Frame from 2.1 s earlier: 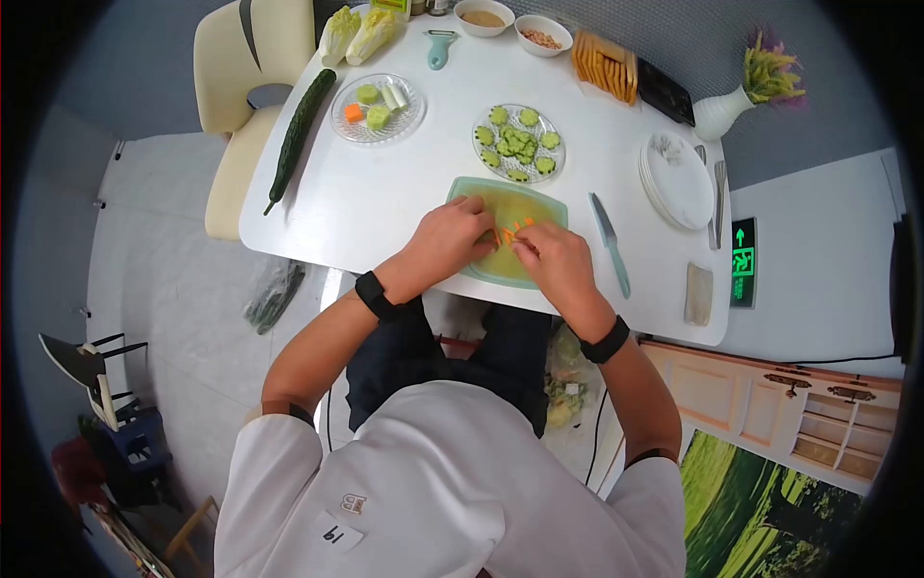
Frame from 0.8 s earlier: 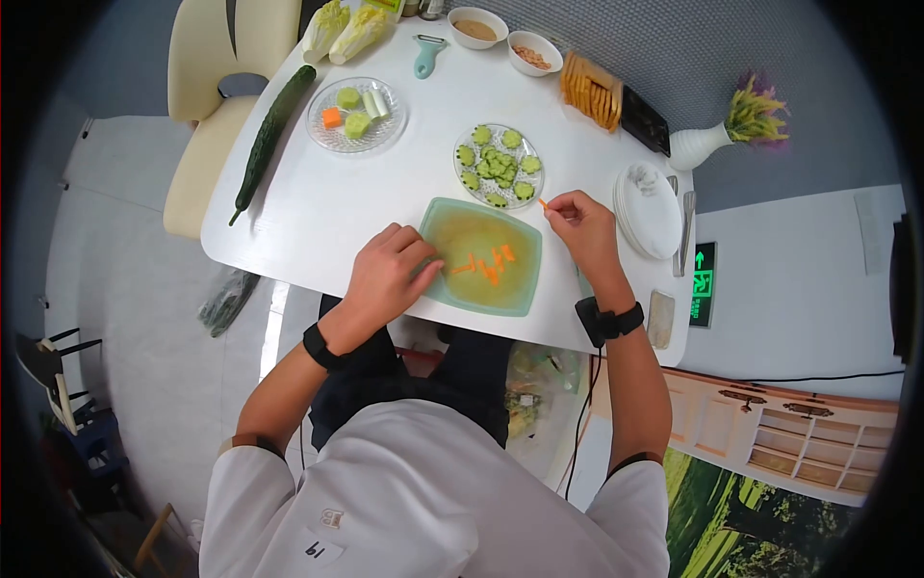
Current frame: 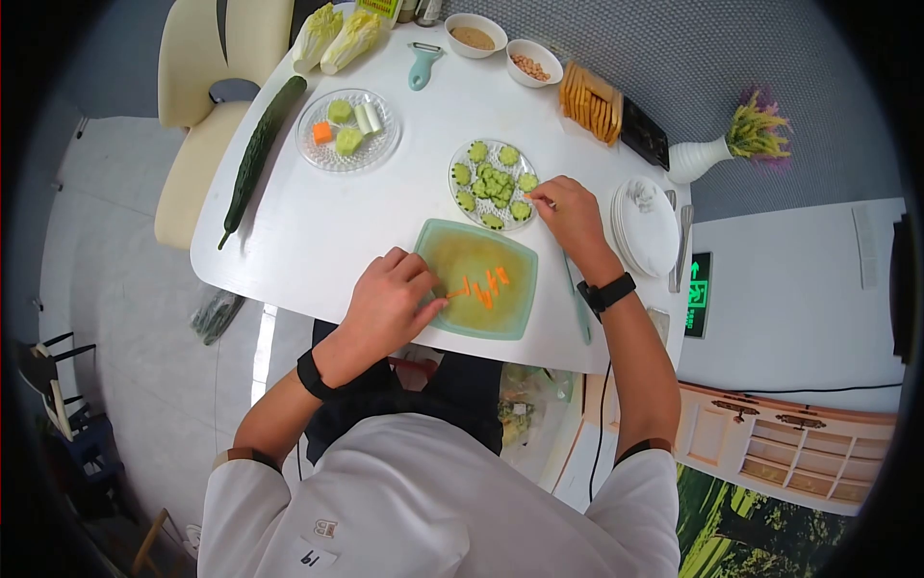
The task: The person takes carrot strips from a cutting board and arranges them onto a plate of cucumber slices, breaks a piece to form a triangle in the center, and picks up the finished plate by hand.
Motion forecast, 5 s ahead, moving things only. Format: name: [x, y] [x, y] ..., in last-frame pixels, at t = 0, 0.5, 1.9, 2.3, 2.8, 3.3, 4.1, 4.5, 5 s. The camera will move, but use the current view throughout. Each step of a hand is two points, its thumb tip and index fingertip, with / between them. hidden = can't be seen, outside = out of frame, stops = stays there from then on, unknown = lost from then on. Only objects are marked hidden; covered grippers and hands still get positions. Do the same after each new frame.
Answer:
thin carrot strip: [504, 276] [504, 276] [504, 274] [523, 272] [525, 165] stops
thin carrot strip: [458, 293] [458, 293] [458, 293] [458, 293] [458, 293] [458, 293] [458, 293] [458, 293] [467, 269]
left hand: [434, 302]/[431, 286] [432, 298]/[430, 278] [431, 291]/[433, 273] [430, 289]/[429, 274] [418, 289]/[414, 284] stops
right hand: [537, 200]/[536, 197] [538, 202]/[536, 198] [512, 283]/[505, 268] [532, 275]/[536, 265] [531, 162]/[534, 159] [528, 166]/[530, 164] [520, 217]/[520, 214] [485, 298]/[485, 285] [449, 298]/[445, 290]

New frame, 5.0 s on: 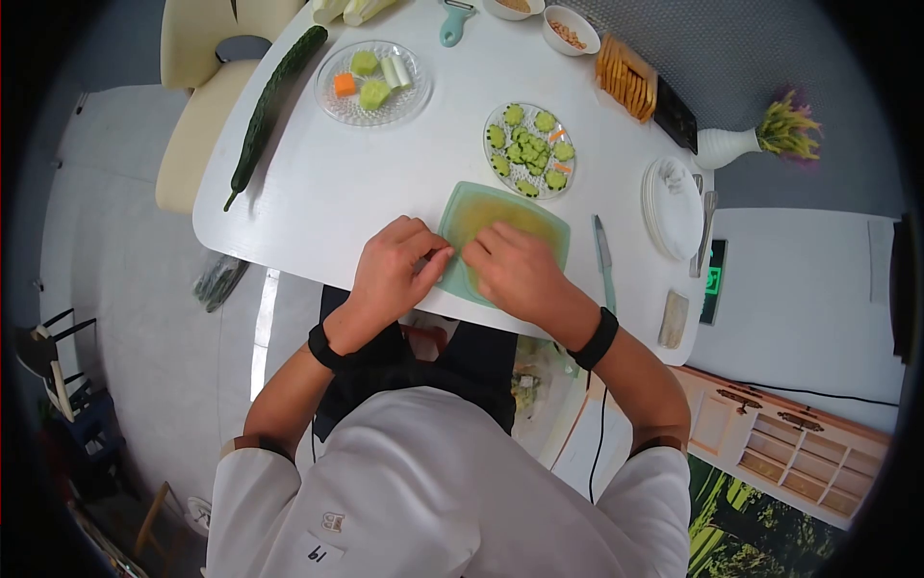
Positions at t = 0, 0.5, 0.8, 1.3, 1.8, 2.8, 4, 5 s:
thin carrot strip: [500, 238] [514, 211] [524, 193] [535, 109] stops
thin carrot strip: hidden hidden [532, 245] [532, 245] [532, 245] [532, 245] [526, 251] [503, 120]
right hand: [482, 268]/[479, 260] [482, 266]/[480, 260] [531, 200]/[527, 188] [540, 109]/[537, 104] [542, 109]/[540, 105] [537, 106]/[529, 97] [537, 263]/[534, 248] [508, 115]/[514, 108]

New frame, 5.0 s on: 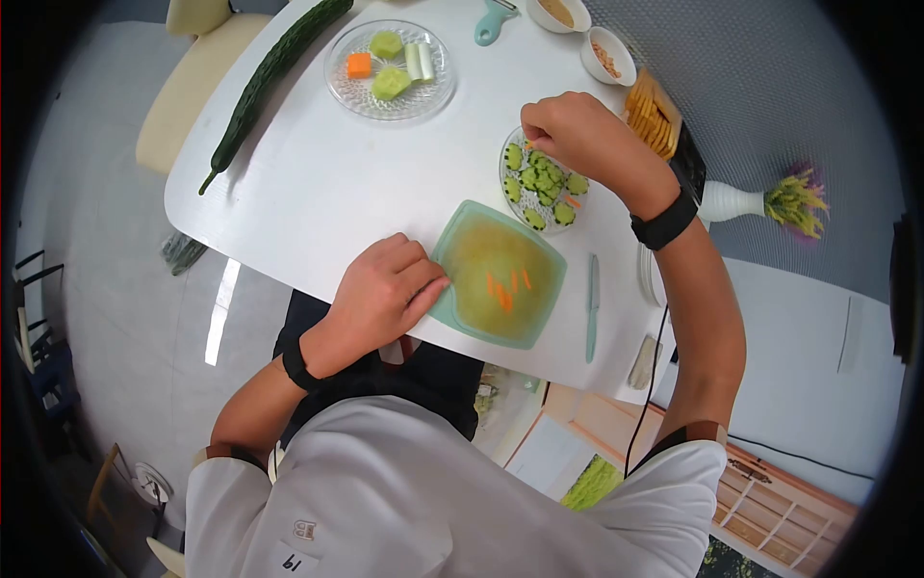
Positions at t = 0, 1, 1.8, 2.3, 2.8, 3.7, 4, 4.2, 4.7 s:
thin carrot strip: [525, 279] [525, 279] [525, 279] [525, 279] [525, 279] [525, 279] [528, 279] [528, 284] [549, 266]
right hand: [534, 138]/[543, 133] [530, 130]/[535, 128] [536, 144]/[542, 148] [533, 148]/[537, 147] [532, 144]/[536, 146] [554, 269]/[557, 260] [536, 286]/[535, 272] [537, 286]/[538, 279] [536, 290]/[540, 282]

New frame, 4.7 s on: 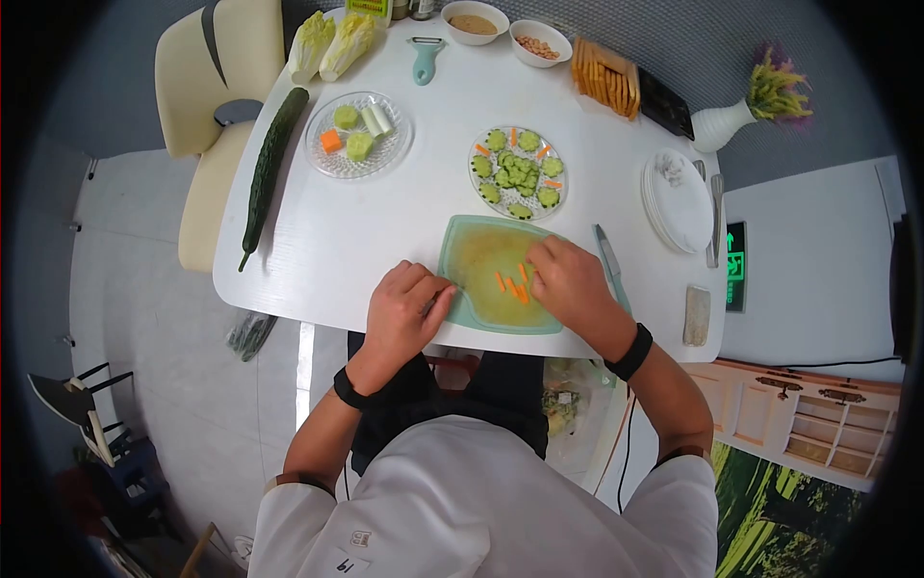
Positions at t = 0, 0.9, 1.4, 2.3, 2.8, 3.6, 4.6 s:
thin carrot strip: [541, 247] [561, 201] [548, 191] [507, 185] [484, 183] stops
left hand: [447, 290]/[445, 288] [479, 245]/[473, 180] [488, 240]/[481, 186] [478, 238]/[469, 188] [474, 232]/[464, 186] [471, 235]/[467, 190] [457, 298]/[461, 261]
right hand: [541, 274]/[540, 264] [569, 205]/[564, 195] [558, 197]/[555, 188] [493, 181]/[491, 180] [510, 179]/[504, 175] [497, 186]/[486, 172] [534, 278]/[524, 261]

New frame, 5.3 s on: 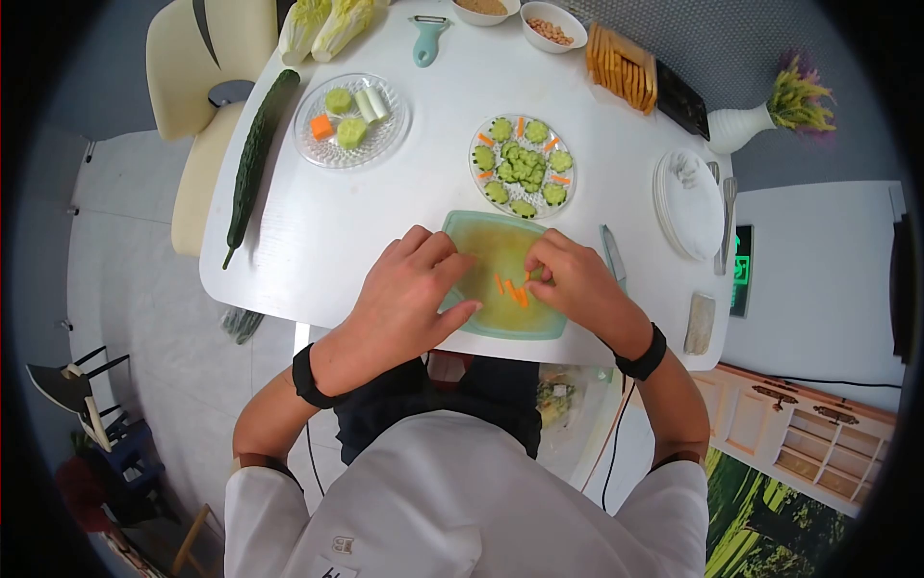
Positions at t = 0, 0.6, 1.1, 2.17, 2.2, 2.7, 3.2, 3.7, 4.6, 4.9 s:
thin carrot strip: [511, 289] [511, 289] [511, 289] [527, 270] [527, 264] [513, 201] stops
left hand: [463, 305]/[470, 264] [461, 303]/[465, 261] [457, 302]/[462, 261] [450, 314]/[451, 283] [449, 314]/[450, 283] [443, 310]/[439, 284] [443, 310]/[439, 285] [443, 313]/[441, 288] [448, 318]/[448, 298] [449, 316]/[446, 297]
right hand: [534, 284]/[535, 268] [536, 229]/[528, 206] [540, 238]/[535, 211] [533, 286]/[535, 281] [536, 270]/[539, 265] [523, 205]/[523, 198] [517, 208]/[519, 207] [532, 272]/[539, 261] [531, 303]/[528, 287] [531, 303]/[531, 290]

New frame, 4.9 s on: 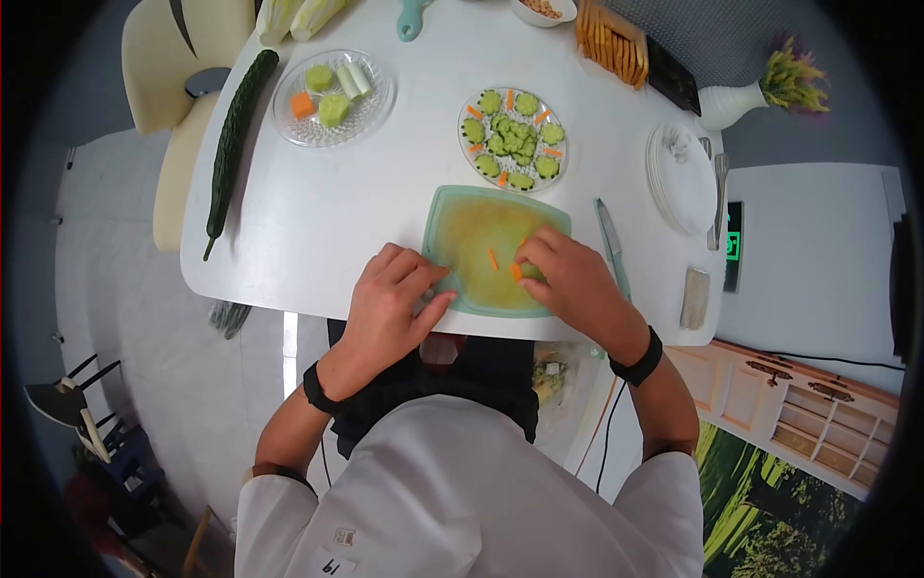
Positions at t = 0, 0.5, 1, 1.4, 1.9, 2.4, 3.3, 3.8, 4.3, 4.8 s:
thin carrot strip: [517, 270] [518, 272] [520, 280] [517, 277] [514, 273] [561, 224] [542, 179] [539, 176] stops
right hand: [527, 280]/[527, 266] [529, 284]/[527, 265] [529, 281]/[535, 273] [533, 275]/[535, 265] [516, 280]/[518, 272] [563, 227]/[562, 218] [554, 186]/[553, 177] [551, 176]/[551, 170] [553, 183]/[548, 178] [558, 189]/[555, 186]

